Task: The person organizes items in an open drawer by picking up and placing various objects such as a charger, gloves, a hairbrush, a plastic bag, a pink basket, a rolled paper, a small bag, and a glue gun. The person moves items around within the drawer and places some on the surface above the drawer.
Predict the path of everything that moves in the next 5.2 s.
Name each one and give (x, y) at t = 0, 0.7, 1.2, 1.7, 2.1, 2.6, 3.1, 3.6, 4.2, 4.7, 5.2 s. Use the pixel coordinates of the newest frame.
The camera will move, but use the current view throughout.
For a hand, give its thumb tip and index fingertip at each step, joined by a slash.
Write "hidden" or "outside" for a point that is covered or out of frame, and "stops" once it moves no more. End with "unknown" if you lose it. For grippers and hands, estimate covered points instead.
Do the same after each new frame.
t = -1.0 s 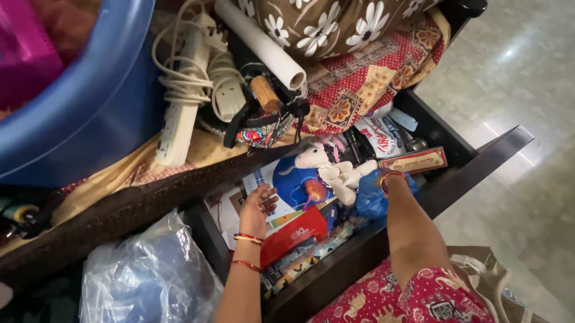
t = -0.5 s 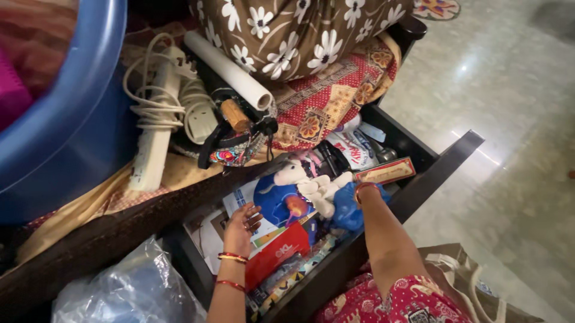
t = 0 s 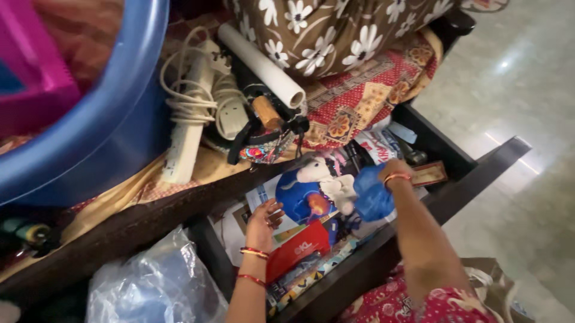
blue plastic bag: (375, 192) (556, 216) (457, 232) stops
blue glue gun with black cord: (332, 227) (332, 227) (332, 227) (332, 227) (332, 227) (332, 227) (331, 233) (305, 214) (305, 204) (278, 209) (288, 230)
left hand: (265, 203)/(273, 201) (263, 198)/(271, 197) (265, 207)/(271, 205) (270, 205)/(275, 203) (268, 209)/(273, 204) (265, 205)/(271, 203) (265, 207)/(270, 205) (263, 207)/(269, 205) (295, 216)/(301, 215) (301, 213)/(293, 208) (282, 249)/(303, 236)
right hand: (385, 168)/(390, 168) outside (479, 224)/(482, 230) (360, 175)/(359, 170) (342, 225)/(345, 222) (337, 213)/(337, 212) (341, 238)/(341, 240) (319, 219)/(311, 218) (320, 219)/(321, 201) (316, 231)/(308, 206) (316, 235)/(288, 204)

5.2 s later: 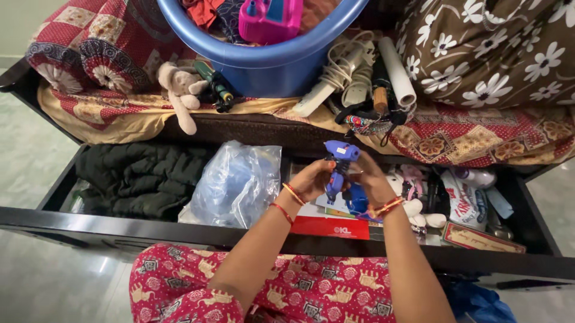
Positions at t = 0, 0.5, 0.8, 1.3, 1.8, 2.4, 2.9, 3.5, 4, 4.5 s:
blue glue gun with black cord: (341, 161) (335, 163) (342, 144) (343, 151) (323, 151) (320, 160) (317, 160) (329, 149) (335, 141) (365, 62)
left hand: (332, 163)/(347, 168) (335, 179)/(330, 174) (346, 161)/(338, 150) (350, 173)/(343, 154) (338, 163)/(323, 151) (339, 170)/(340, 160) (335, 164)/(336, 162) (352, 163)/(354, 151) (359, 155)/(355, 139) (367, 84)/(354, 76)
right hand: (354, 176)/(349, 152) (350, 182)/(351, 176) (360, 161)/(362, 158) (362, 162)/(363, 161) (347, 175)/(346, 160) (354, 167)/(352, 164) (358, 164)/(356, 161) (371, 157)/(365, 158) (371, 158)/(367, 157) (368, 162)/(369, 158)

